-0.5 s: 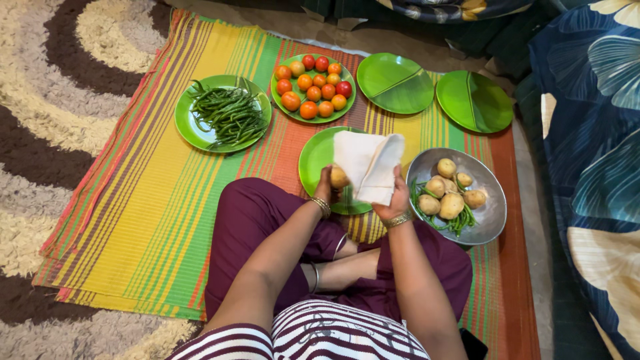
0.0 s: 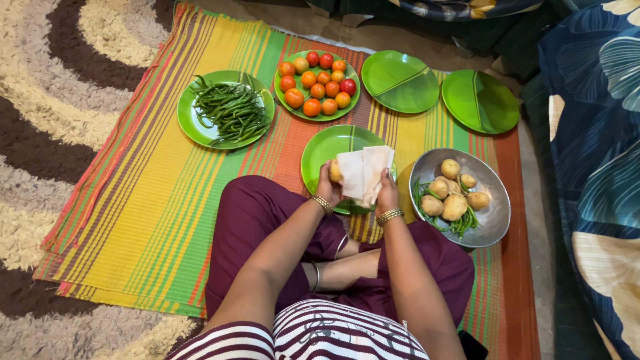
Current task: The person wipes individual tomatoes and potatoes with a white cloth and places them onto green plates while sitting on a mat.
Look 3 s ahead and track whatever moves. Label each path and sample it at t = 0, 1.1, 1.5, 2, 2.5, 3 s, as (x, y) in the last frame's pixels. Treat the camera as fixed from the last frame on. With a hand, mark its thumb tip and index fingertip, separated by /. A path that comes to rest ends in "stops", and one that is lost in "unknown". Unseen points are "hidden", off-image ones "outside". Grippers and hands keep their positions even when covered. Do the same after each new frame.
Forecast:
white cloth: (364, 174) (347, 164) (364, 173) (365, 185) (365, 192) (367, 196)
potato: (336, 172) (352, 178) (358, 180) (365, 176) (364, 179) (359, 180)
left hand: (327, 163)/(346, 166) (339, 166)/(352, 175) (353, 174)/(361, 183) (351, 171)/(354, 188) (353, 174)/(361, 194) (346, 170)/(363, 189)
right hand: (385, 169)/(377, 167) (342, 197)/(349, 165) (350, 188)/(368, 166) (358, 174)/(364, 171) (381, 171)/(369, 173) (374, 172)/(370, 175)

